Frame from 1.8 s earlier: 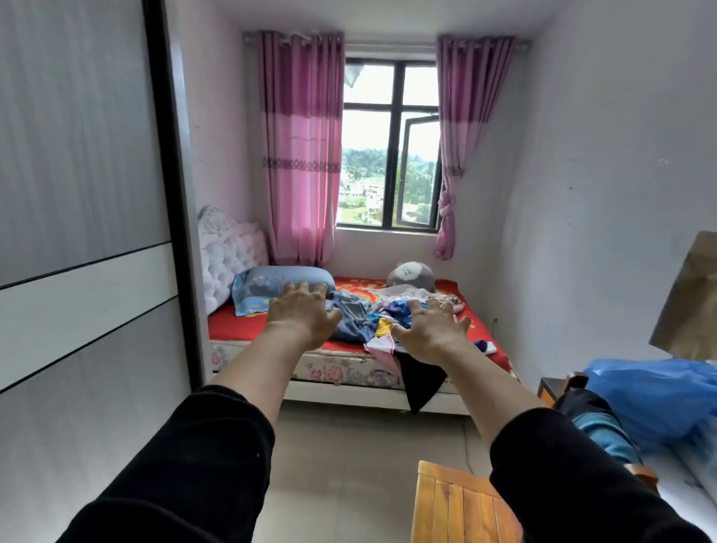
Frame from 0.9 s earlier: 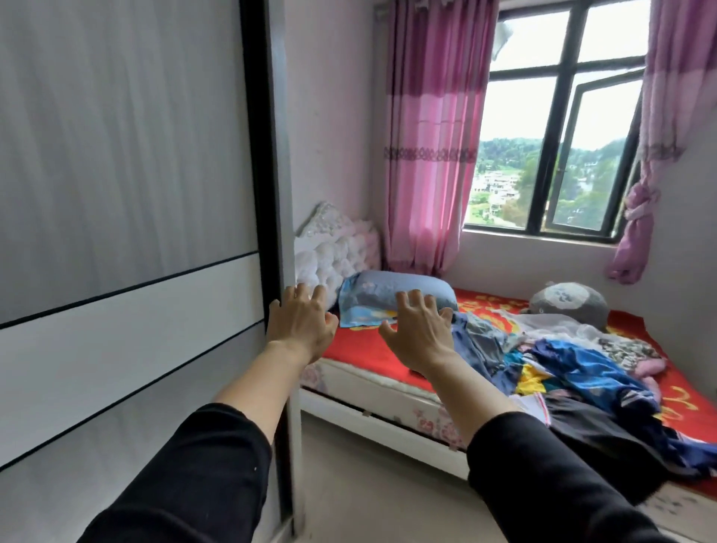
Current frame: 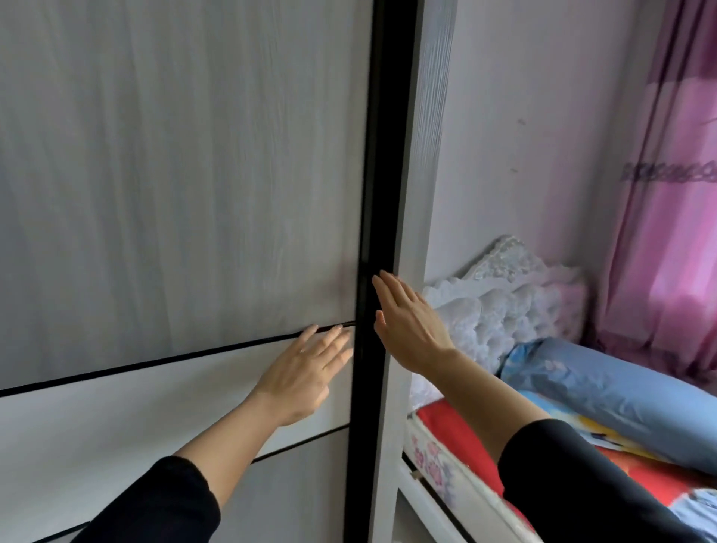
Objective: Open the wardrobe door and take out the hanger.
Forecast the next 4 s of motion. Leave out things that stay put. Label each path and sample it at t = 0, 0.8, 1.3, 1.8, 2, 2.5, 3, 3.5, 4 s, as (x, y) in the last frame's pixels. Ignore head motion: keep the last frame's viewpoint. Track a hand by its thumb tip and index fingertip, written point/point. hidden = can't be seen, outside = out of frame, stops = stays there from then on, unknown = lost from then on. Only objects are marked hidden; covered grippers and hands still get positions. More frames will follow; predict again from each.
grey sliding wardrobe door: (185, 263) (148, 303) outside outside outside hidden hidden outside hidden
left hand: (316, 397)/(341, 355) (297, 392)/(329, 356) (204, 407)/(157, 359) (19, 476)/outside outside outside outside (43, 330)/(35, 268) (242, 221)/(242, 178)
right hand: (377, 308)/(375, 269) (341, 275)/(330, 249) (190, 265)/(207, 274) outside outside outside outside (100, 280)/(107, 274) (288, 209)/(287, 203)

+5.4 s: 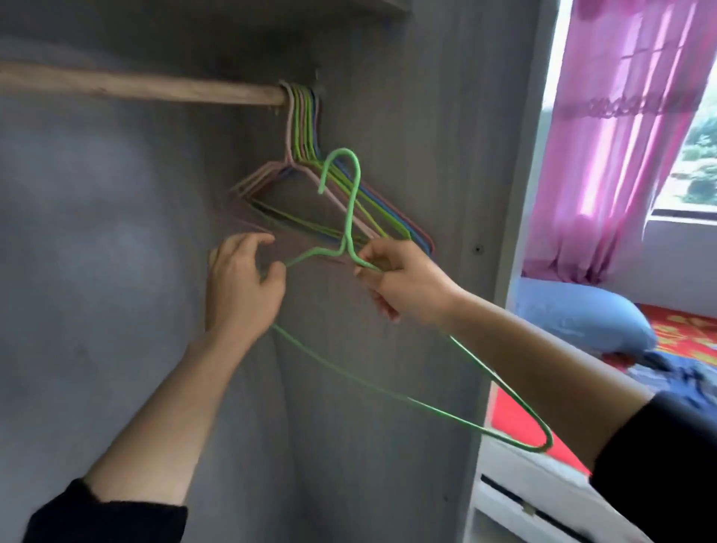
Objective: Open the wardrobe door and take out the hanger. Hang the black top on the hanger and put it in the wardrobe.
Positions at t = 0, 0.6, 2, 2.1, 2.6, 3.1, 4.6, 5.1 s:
green hanger: (364, 313) outside outside outside outside outside outside outside
left hand: (271, 264)/(269, 238) (639, 525)/(647, 515) outside outside outside outside outside outside
right hand: (354, 270)/(361, 275) outside outside outside outside outside outside outside

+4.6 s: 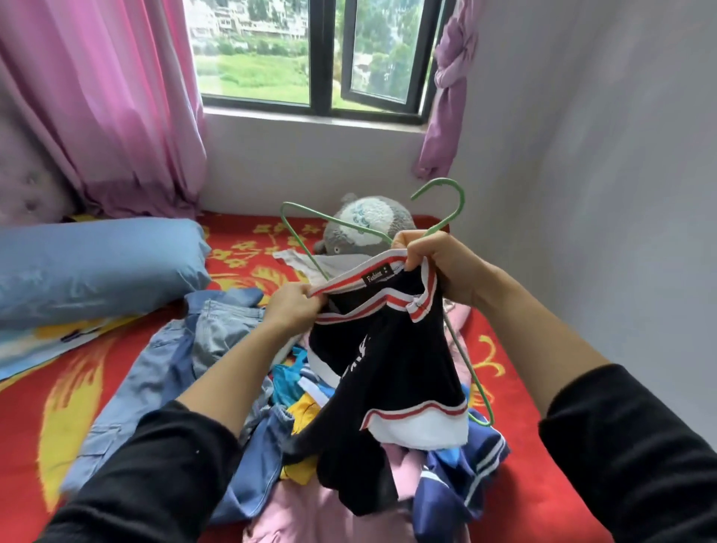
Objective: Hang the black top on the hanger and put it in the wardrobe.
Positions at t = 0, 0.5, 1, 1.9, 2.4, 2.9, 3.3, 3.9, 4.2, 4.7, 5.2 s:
green hanger: (375, 241) (433, 261) (398, 218) (374, 273) (344, 175) (90, 110) hidden hidden hidden hidden hidden
black jersey top with number 23: (375, 375) (333, 387) (325, 397) (359, 378) (359, 368) (207, 462) hidden hidden hidden hidden hidden
left hand: (323, 292)/(321, 308) (334, 264)/(335, 282) (324, 257)/(334, 261) (273, 277)/(297, 272) (255, 213)/(253, 233) outside unknown
right hand: (406, 271)/(409, 259) (473, 208)/(443, 225) (439, 239)/(444, 247) (386, 263)/(402, 280) (331, 141)/(349, 165) (206, 120)/(252, 153) unknown

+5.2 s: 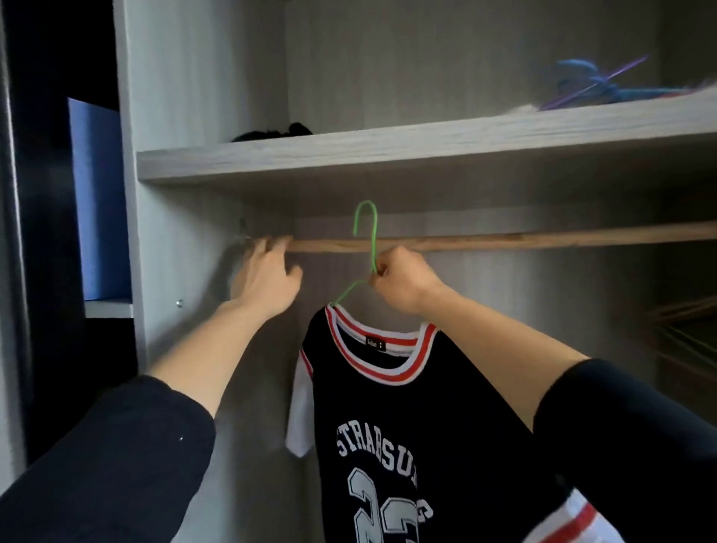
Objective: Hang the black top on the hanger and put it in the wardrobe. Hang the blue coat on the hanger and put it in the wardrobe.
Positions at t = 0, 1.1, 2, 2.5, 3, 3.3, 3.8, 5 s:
green hanger: (367, 289) (260, 301) hidden hidden hidden hidden hidden hidden
black jersey top with number 23: (409, 448) (272, 415) (346, 362) (346, 362) (346, 362) (346, 362) hidden hidden
left hand: (294, 264)/(285, 235) (268, 238)/(275, 227) (572, 256)/(573, 222) (575, 255)/(577, 221) (576, 259)/(578, 217) (609, 336)/(597, 289) outside unknown
right hand: (374, 278)/(376, 283) (275, 295)/(279, 286) (656, 312)/(658, 297) outside (691, 253)/(694, 271) (711, 353)/outside unknown

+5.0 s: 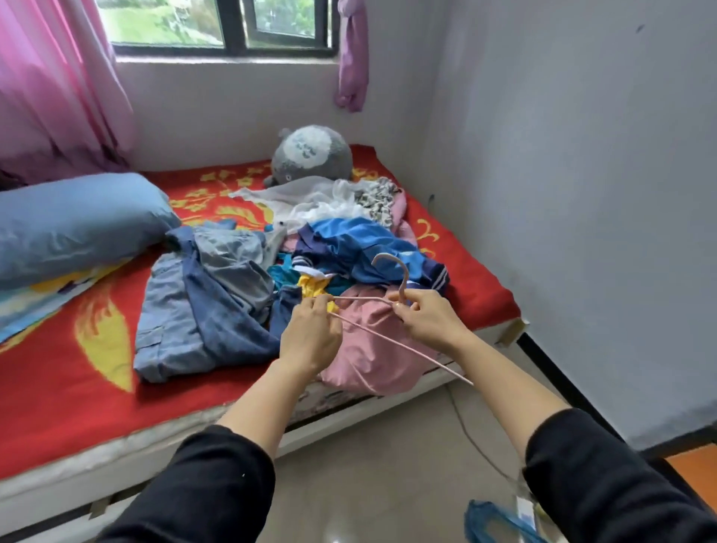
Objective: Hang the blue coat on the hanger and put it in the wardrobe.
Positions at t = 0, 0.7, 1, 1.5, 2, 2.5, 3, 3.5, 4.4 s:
pink hanger: (392, 319) (442, 227) (441, 235) (440, 274) (453, 277) (466, 233) (457, 202) (448, 108) (449, 66)
blue coat with navy sleeves: (364, 249) (364, 249) (364, 249) (373, 256) (372, 254) (389, 247) (406, 227) (394, 189) (379, 167)
left hand: (332, 315)/(329, 295) (406, 251)/(402, 245) (401, 246)/(394, 240) (415, 269)/(425, 271) (414, 247)/(419, 242) (441, 232)/(443, 233) (450, 165)/(449, 161) (401, 131)/(396, 136) (353, 87)/(358, 89)
right hand: (394, 303)/(385, 303) (455, 223)/(448, 220) (448, 230)/(442, 228) (419, 249)/(427, 257) (449, 265)/(450, 257) (469, 231)/(474, 229) (449, 179)/(446, 174) (455, 82)/(443, 73) (452, 37)/(442, 24)

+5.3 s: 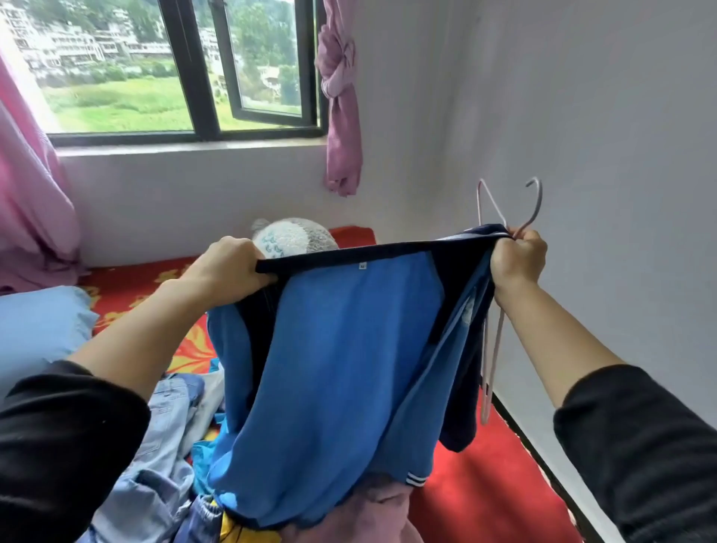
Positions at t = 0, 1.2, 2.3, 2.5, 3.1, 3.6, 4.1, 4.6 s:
pink hanger: (495, 280) (406, 384) (364, 372) (361, 373) (346, 405) (318, 365) (329, 351) (267, 184)
blue coat with navy sleeves: (342, 375) (324, 427) (318, 422) (324, 426) (318, 434) (319, 422) (324, 429) (286, 320)
left hand: (276, 277)/(257, 285) (277, 304)/(262, 307) (306, 387)/(300, 375) (298, 351)/(309, 322) (272, 364)/(285, 367) (261, 350)/(229, 366) (286, 340)/(265, 369) (182, 165)/(168, 208)
right hand: (506, 251)/(501, 235) (411, 349)/(411, 355) (354, 330)/(365, 341) (352, 349)/(358, 342) (340, 389)/(337, 392) (431, 349)/(420, 340) (367, 343)/(376, 347) (335, 189)/(368, 158)

